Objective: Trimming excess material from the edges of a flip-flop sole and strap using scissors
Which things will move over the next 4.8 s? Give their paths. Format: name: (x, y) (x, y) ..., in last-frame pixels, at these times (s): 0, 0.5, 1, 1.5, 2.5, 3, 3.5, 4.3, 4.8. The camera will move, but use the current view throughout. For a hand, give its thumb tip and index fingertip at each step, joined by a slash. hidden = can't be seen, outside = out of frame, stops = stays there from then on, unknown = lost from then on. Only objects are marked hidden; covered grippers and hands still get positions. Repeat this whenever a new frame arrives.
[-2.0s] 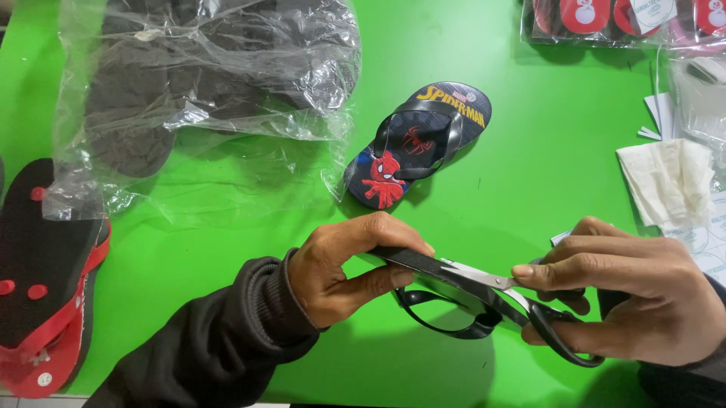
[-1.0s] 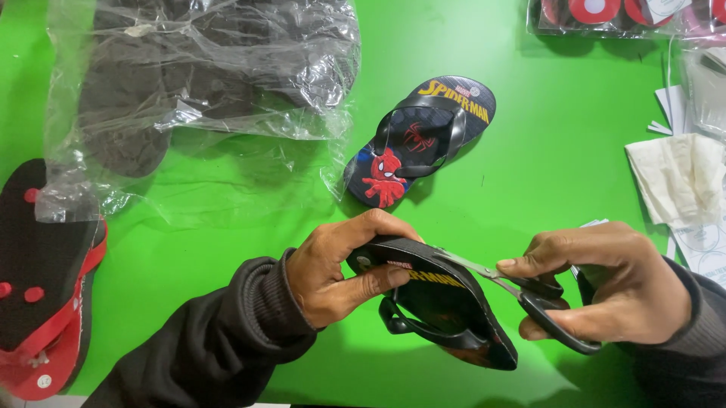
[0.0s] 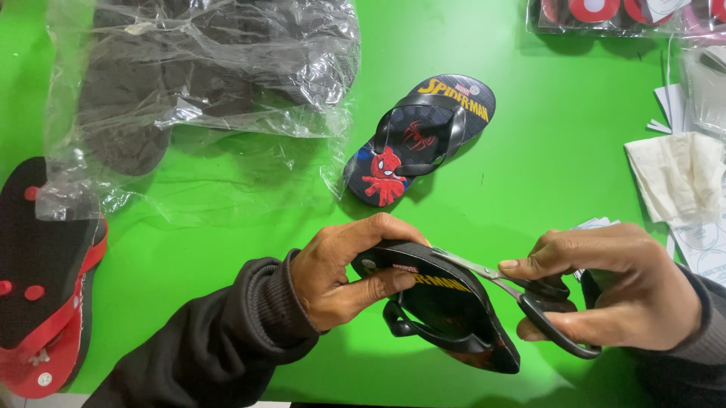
black Spider-Man flip-flop: (442, 306) (445, 313) (423, 280) (432, 298) (433, 311) (432, 314) (435, 321) (435, 323) (433, 328)
black-handled scissors: (513, 288) (518, 291) (500, 278) (515, 290) (515, 289) (513, 288) (517, 289) stops
left hand: (413, 274)/(423, 253) (419, 281)/(429, 256) (392, 246)/(388, 212) (405, 262)/(406, 232) (409, 270)/(412, 238) (409, 271)/(413, 240) (416, 275)/(418, 246) (415, 278)/(419, 249) (418, 285)/(421, 256)
right hand: (529, 333)/(511, 276) (547, 328)/(526, 281) (503, 331)/(491, 257) (519, 340)/(498, 273) (523, 338)/(503, 272) (520, 334)/(503, 270) (530, 337)/(503, 276) (528, 333)/(505, 280) (526, 338)/(510, 288)

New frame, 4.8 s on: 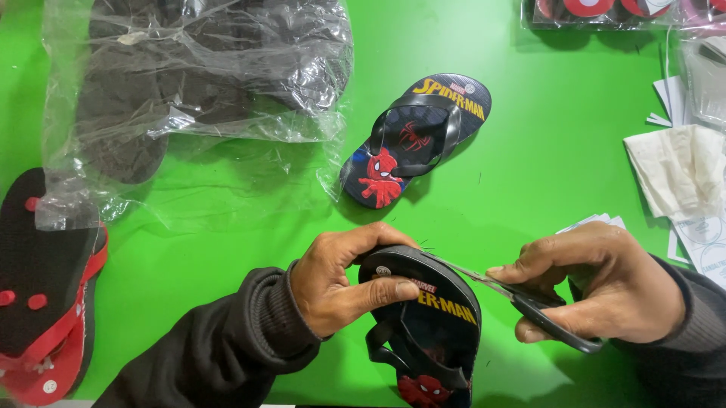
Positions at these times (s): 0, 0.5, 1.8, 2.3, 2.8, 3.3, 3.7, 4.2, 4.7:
black Spider-Man flip-flop: (429, 330) (429, 334) (435, 248) (429, 251) (438, 261) (439, 265) (440, 266) (445, 273) (449, 276)
black-handled scissors: (513, 295) (510, 295) (518, 241) (516, 265) (534, 282) (534, 279) (535, 283) (541, 284) (544, 289)
left hand: (413, 287)/(416, 257) (416, 292)/(416, 263) (405, 270)/(423, 236) (402, 256)/(408, 223) (412, 257)/(412, 228) (414, 258)/(413, 229) (413, 258)/(413, 229) (419, 262)/(422, 234) (423, 269)/(427, 237)
right hand: (523, 338)/(507, 287) (520, 338)/(491, 282) (496, 285)/(501, 222) (490, 307)/(521, 233) (519, 335)/(528, 246) (519, 330)/(532, 247) (522, 339)/(528, 252) (525, 332)/(541, 257) (532, 343)/(542, 259)

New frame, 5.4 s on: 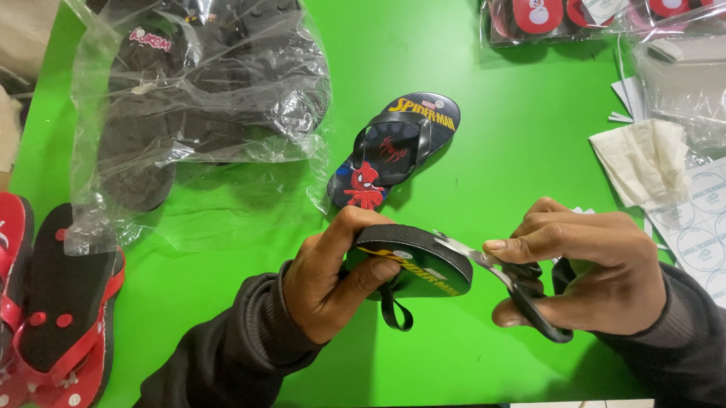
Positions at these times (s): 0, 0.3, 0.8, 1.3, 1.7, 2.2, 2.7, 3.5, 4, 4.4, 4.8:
black Spider-Man flip-flop: (413, 266) (403, 254) (382, 226) (393, 228) (408, 259) (416, 254) (420, 253) (424, 256) (405, 236) (391, 233) (374, 250)
black-handled scissors: (504, 275) (502, 265) (453, 224) (454, 250) (455, 255) (464, 260) (457, 261) (456, 279) (480, 244) (517, 232) (498, 259)
left hand: (388, 261)/(393, 237) (378, 246)/(378, 223) (339, 208)/(331, 183) (357, 226)/(350, 198) (381, 255)/(384, 245) (383, 254)/(388, 245) (379, 250)/(388, 245) (381, 248)/(396, 251) (369, 246)/(378, 237) (342, 234)/(336, 226) (324, 256)/(330, 239)
right hand: (497, 329)/(494, 249) (496, 315)/(496, 242) (447, 270)/(450, 205) (471, 266)/(465, 220) (480, 285)/(459, 234) (491, 287)/(468, 239) (479, 279)/(460, 246) (478, 292)/(464, 256) (496, 261)/(482, 223) (495, 261)/(518, 220) (497, 299)/(490, 242)

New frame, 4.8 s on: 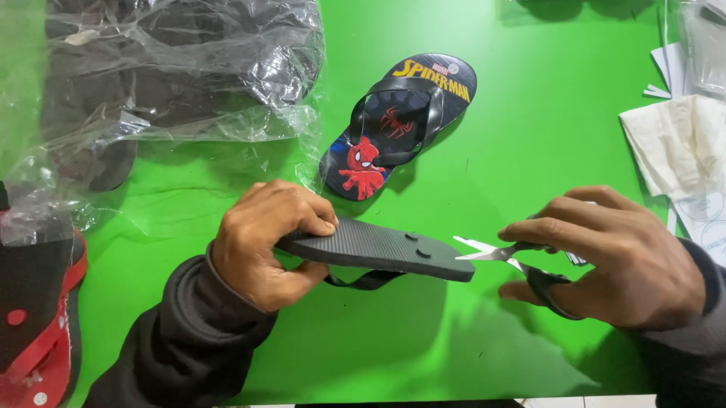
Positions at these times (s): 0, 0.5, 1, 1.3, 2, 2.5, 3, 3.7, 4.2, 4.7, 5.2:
black Spider-Man flip-flop: (374, 248) (382, 246) (381, 244) (383, 241) (382, 244) (384, 248) (405, 263) (399, 260) (374, 241) (409, 262) (435, 215)
black-handled scissors: (513, 257) (502, 264) (509, 267) (487, 285) (488, 266) (508, 242) (499, 246) (498, 243) (537, 226) (523, 227) (574, 182)
left hand: (316, 254)/(323, 236) (353, 247)/(365, 235) (354, 247)/(362, 235) (356, 247)/(363, 233) (356, 241)/(366, 237) (359, 250)/(359, 215) (372, 252)/(400, 233) (366, 253)/(372, 229) (326, 218)/(336, 197) (371, 251)/(374, 217) (356, 245)/(354, 183)
right hand: (508, 301)/(506, 238) (500, 286)/(500, 242) (503, 284)/(507, 250) (493, 289)/(485, 264) (498, 266)/(492, 243) (480, 265)/(493, 226) (476, 275)/(477, 247) (480, 278)/(473, 238) (510, 257)/(511, 219) (497, 265)/(496, 228) (544, 209)/(533, 189)

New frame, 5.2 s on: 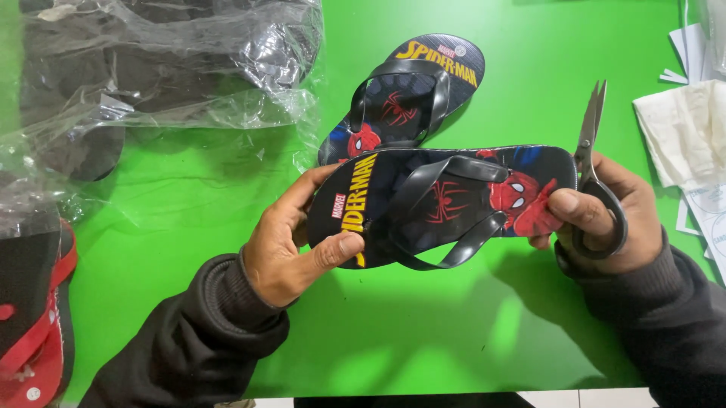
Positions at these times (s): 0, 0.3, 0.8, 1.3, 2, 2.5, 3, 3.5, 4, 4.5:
black Spider-Man flip-flop: (440, 206) (436, 208) (438, 236) (379, 237) (369, 234) stops
black-handled scissors: (588, 172) (581, 175) (581, 244) (473, 272) (486, 247) (476, 258) (473, 258) stops
left hand: (358, 238)/(355, 173) (359, 232)/(355, 159) (354, 239)/(346, 205) (306, 232)/(367, 183) (407, 286)/(397, 205) (405, 281)/(399, 207) (397, 287)/(400, 210) (399, 288)/(401, 209) stops
right hand: (555, 200)/(543, 179) (550, 202)/(540, 180) (532, 263)/(550, 224) (496, 253)/(458, 243) (505, 261)/(493, 222) (490, 271)/(477, 238) (487, 275)/(475, 240) (484, 261)/(460, 245) (482, 284)/(467, 242) (482, 253)/(462, 236)

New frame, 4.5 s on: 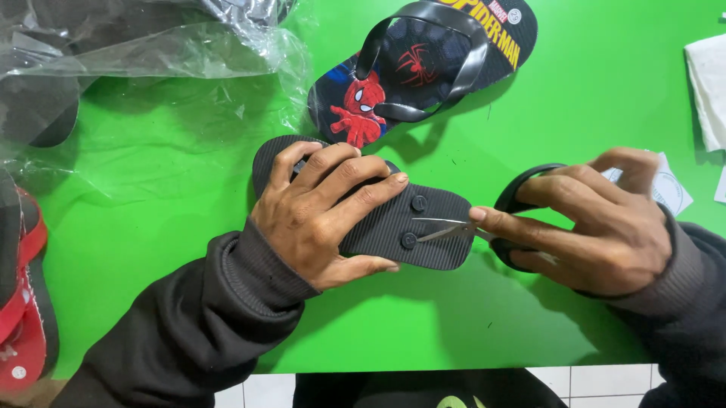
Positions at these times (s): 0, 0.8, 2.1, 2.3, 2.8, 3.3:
black-handled scissors: (482, 230) (469, 236) (468, 239) (469, 238) (463, 241) (463, 245)
left hand: (407, 265)/(400, 177) (399, 276)/(401, 179) (409, 258)/(398, 182) (414, 249)/(398, 180) (413, 247)/(398, 177) (413, 240)/(398, 176)
right hand: (496, 228)/(474, 210) (487, 273)/(467, 218) (494, 277)/(468, 221) (485, 269)/(469, 218) (472, 264)/(461, 222) (489, 290)/(468, 230)

